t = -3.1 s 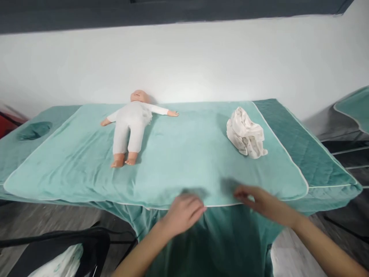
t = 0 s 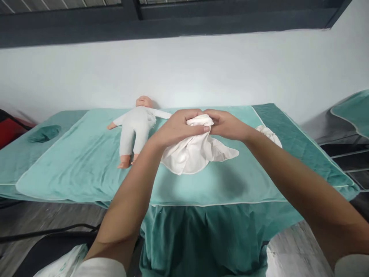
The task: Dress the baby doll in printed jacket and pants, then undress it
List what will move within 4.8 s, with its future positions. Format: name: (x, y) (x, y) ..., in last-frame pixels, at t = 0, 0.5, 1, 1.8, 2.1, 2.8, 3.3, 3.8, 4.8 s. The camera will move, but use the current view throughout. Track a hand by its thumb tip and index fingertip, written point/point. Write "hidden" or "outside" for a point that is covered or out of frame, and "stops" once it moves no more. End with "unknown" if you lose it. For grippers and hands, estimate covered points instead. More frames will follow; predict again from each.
white printed baby jacket: (193, 148) (198, 130) (199, 140) (198, 150) (200, 145) (200, 139) stops
left hand: (211, 129)/(203, 129) (166, 110)/(171, 105) (156, 126)/(158, 118) (188, 142)/(185, 135) (192, 134)/(186, 125) (191, 127)/(185, 124) stops
right hand: (201, 131)/(197, 125) (224, 109)/(212, 101) (250, 120)/(240, 111) (206, 139)/(213, 132) (211, 136)/(213, 125) (209, 129)/(212, 124) (219, 122)/(214, 120) (233, 126)/(234, 127) (243, 125)/(249, 122)

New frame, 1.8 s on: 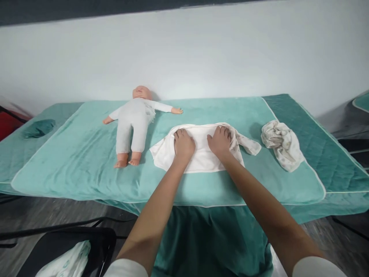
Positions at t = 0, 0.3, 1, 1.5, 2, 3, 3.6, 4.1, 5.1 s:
white printed baby jacket: (202, 148) (204, 142) (204, 136) stops
left hand: (191, 138)/(187, 130) (195, 130)/(189, 120) (194, 121)/(188, 118) stops
right hand: (211, 136)/(218, 128) (216, 132)/(219, 120) (214, 123)/(217, 118) (226, 117)/(220, 113) (241, 121)/(242, 122) (252, 120)/(258, 117) (259, 121)/(256, 113) (261, 119)/(259, 110) (227, 125)/(227, 127)

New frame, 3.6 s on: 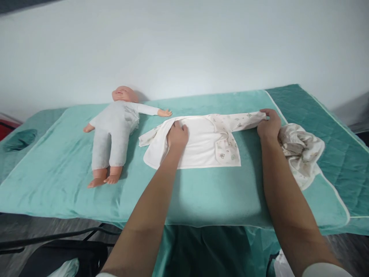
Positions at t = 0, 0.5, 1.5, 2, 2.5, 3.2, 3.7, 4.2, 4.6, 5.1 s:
left hand: (183, 126)/(178, 123) (183, 126)/(178, 122) (183, 126)/(178, 124) (183, 126)/(179, 123) (192, 134)/(191, 129) (240, 159)/(236, 157) (249, 167)/(241, 164) (252, 170)/(248, 158) (251, 171)/(244, 168) (244, 169)/(251, 164)
right hand: (262, 122)/(259, 112) (265, 119)/(263, 108) (222, 129)/(222, 131) (230, 123)/(230, 118) (227, 126)/(226, 119) (227, 124)/(229, 116) (229, 125)/(225, 114) (227, 127)/(220, 120) (217, 136)/(213, 127) (232, 122)/(226, 121)

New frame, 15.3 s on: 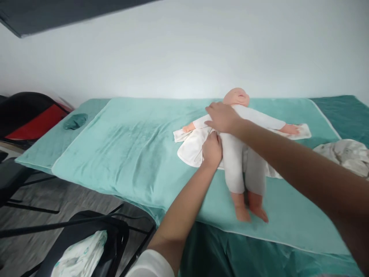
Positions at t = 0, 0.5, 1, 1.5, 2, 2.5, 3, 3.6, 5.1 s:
baby doll in white bodysuit: (242, 132) (248, 134) (250, 135) (250, 135) (248, 134) (246, 134) (238, 133) (230, 135) (233, 135)
white printed baby jacket: (199, 146) (217, 152) (215, 151) (213, 151) (214, 152) (215, 149) (210, 148) (203, 148) (224, 137)
left hand: (217, 136)/(220, 137) (203, 133)/(203, 131) (193, 130)/(193, 128) (195, 129)/(195, 130) (205, 130)/(205, 133) (204, 130)/(203, 132) (207, 120)/(207, 125) (205, 129)/(204, 133) (234, 165)/(230, 147)
right hand: (207, 122)/(208, 114) (205, 121)/(207, 115) (203, 128)/(209, 126) (202, 128)/(210, 126) (206, 126)/(208, 124) (270, 118)/(270, 116) (257, 119)/(257, 111) (248, 123)/(247, 114) (247, 123)/(247, 114)

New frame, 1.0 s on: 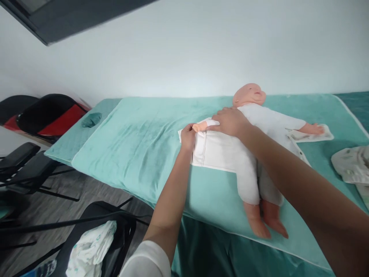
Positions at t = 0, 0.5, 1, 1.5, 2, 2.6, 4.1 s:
baby doll in white bodysuit: (258, 135) (259, 135) (257, 134) (255, 134) (246, 133) (236, 135) (240, 135)
white printed baby jacket: (220, 151) (218, 150) (219, 152) (220, 149) (214, 148) (207, 147) (229, 137)
left hand: (198, 129)/(198, 126) (199, 127)/(199, 129) (210, 129)/(210, 132) (209, 129)/(208, 131) (212, 119)/(212, 124) (209, 128)/(209, 132) (239, 166)/(234, 148)
right hand: (207, 127)/(215, 125) (207, 127)/(216, 125) (212, 125)/(214, 122) (282, 116)/(283, 115) (267, 118)/(268, 109) (256, 122)/(257, 112) (256, 122)/(256, 113)

